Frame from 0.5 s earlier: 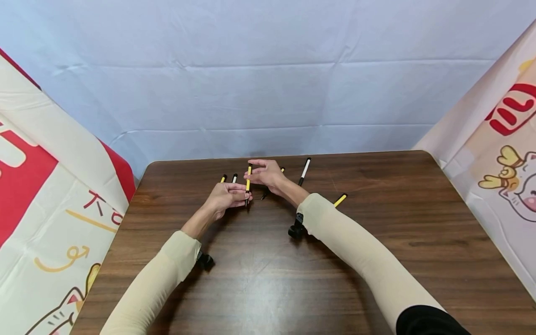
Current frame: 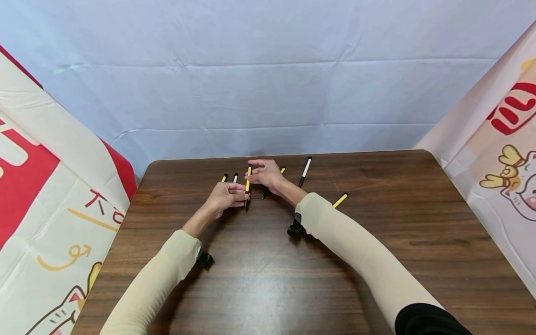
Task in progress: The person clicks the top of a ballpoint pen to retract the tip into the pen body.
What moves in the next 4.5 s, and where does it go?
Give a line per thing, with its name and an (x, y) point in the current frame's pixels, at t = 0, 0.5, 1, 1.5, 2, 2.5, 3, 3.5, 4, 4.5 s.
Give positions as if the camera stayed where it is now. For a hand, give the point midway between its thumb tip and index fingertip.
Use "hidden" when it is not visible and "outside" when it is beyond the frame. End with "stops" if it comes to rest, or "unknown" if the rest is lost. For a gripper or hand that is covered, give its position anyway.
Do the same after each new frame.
left hand: (254, 193) (254, 195) (254, 198) (255, 199) (254, 200) (254, 200) (254, 199) (254, 194) (257, 187) (263, 184)
right hand: (253, 169) (253, 171) (253, 173) (253, 174) (253, 175) (254, 178) (254, 177) (257, 174) (265, 172) (276, 171)

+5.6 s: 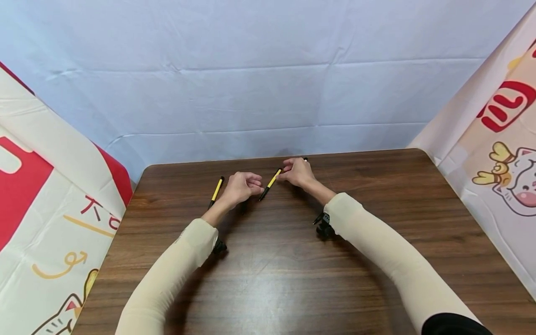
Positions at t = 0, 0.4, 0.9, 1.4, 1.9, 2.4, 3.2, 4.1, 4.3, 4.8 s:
right hand: (286, 170) (284, 170) (283, 171) (280, 169) (278, 169) (276, 170) (275, 167) stops

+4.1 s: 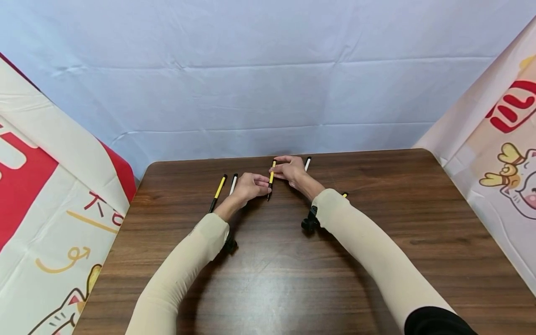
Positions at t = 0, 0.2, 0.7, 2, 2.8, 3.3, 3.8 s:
right hand: (278, 163) (279, 162) (277, 163) (275, 166) (272, 167) stops

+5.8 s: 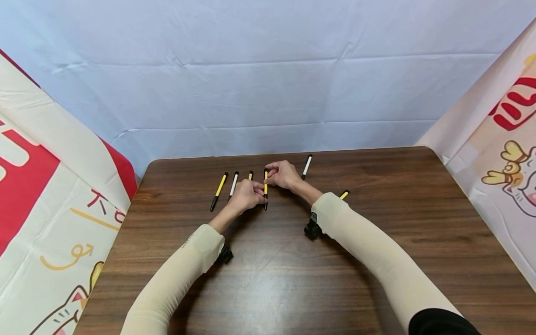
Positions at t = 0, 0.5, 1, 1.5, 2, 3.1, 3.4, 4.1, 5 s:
left hand: (273, 197) (273, 196) (272, 192) (276, 184) (282, 180) (291, 176) (296, 175) (305, 174) (310, 176)
right hand: (271, 175) (271, 175) (275, 173) (285, 167) (297, 161) (315, 157) stops

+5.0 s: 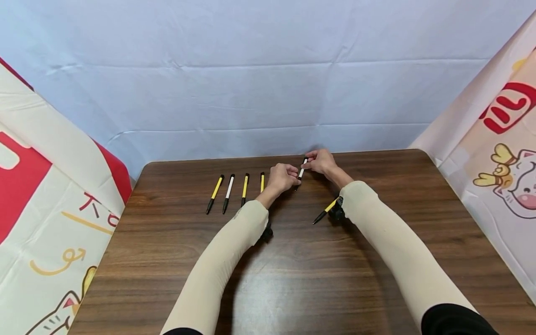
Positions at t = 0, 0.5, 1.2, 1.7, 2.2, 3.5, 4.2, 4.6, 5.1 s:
white and black ballpoint pen: (301, 172) (299, 173) (296, 174) (293, 173) (294, 175) (292, 180) (289, 178) (286, 177) (284, 181)
right hand: (309, 161) (308, 161) (306, 159) (305, 157) (305, 155) (299, 155) stops

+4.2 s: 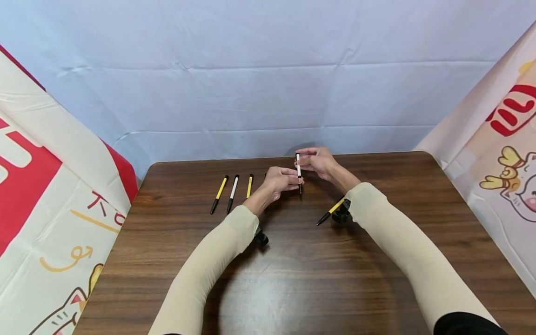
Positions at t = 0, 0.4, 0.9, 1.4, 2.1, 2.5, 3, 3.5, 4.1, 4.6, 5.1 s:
white and black ballpoint pen: (299, 173) (297, 172) (295, 174) (293, 179) (288, 185) (285, 187) (284, 188) stops
left hand: (306, 176) (305, 176) (303, 178) (301, 183) (296, 191) (294, 194) stops
right hand: (303, 156) (301, 155) (300, 157) (299, 159) (292, 168) (290, 170) (289, 173) (289, 174) (289, 176) (289, 176) (293, 175)

